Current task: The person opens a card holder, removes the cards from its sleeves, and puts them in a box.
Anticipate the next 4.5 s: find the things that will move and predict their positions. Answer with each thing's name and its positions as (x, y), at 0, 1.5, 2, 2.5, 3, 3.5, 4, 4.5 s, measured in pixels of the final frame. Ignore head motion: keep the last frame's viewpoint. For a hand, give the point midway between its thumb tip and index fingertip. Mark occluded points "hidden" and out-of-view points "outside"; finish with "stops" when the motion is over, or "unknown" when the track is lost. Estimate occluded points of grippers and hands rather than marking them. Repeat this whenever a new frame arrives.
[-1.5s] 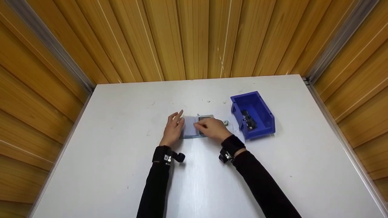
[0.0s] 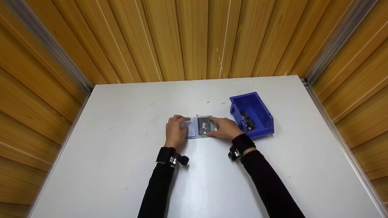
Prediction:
black VIP card: (204, 126) (204, 126) (201, 126) (194, 126) (194, 117) (196, 114) (201, 117) (202, 118)
left hand: (192, 125) (200, 129) (197, 130) (191, 129) (191, 122) (193, 119) (198, 121) (199, 123)
right hand: (211, 127) (210, 127) (210, 128) (211, 128) (211, 128) (211, 126) (210, 114) (206, 115)

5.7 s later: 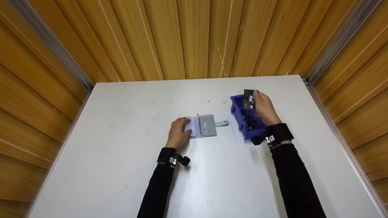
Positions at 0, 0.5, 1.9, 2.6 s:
black VIP card: (251, 99) (249, 109) (245, 115) hidden
right hand: (255, 96) (257, 106) (252, 117) unknown

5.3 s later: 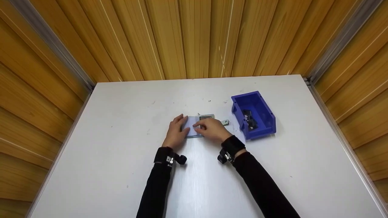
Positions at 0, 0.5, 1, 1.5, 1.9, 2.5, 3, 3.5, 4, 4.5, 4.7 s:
left hand: (190, 122) (191, 125) (191, 125) (191, 125) (202, 126) (202, 124) (201, 125) (202, 125) (202, 126) stops
right hand: (197, 129) (202, 128) (211, 127) stops

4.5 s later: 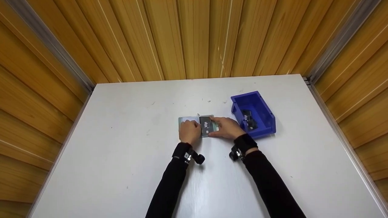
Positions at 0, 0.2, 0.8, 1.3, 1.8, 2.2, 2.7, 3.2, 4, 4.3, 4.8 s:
black VIP card: (206, 125) (206, 125) (204, 125) (198, 124) (194, 122) (195, 122) (197, 119) (203, 120) (205, 120) (209, 114) (235, 100)
left hand: (202, 129) (203, 129) (201, 129) (195, 127) (191, 126) (192, 126) (194, 124) (200, 124) (200, 123) (197, 124) (194, 127)
right hand: (212, 128) (213, 128) (212, 128) (212, 128) (212, 128) (212, 128) (213, 120) (209, 118) (210, 118) (214, 113) (240, 100)

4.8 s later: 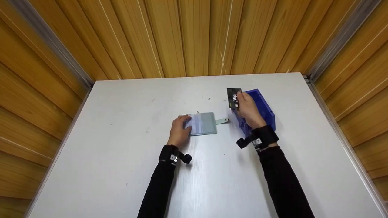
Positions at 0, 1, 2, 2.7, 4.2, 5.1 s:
black VIP card: (235, 98) (248, 110) (245, 112) stops
right hand: (240, 97) (255, 108) (254, 111) (254, 113) (210, 123) (211, 123)

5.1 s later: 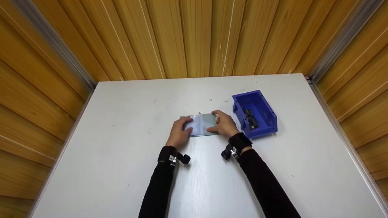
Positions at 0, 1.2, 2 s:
left hand: (195, 126) (192, 116) unknown
right hand: (212, 124) (201, 126) unknown

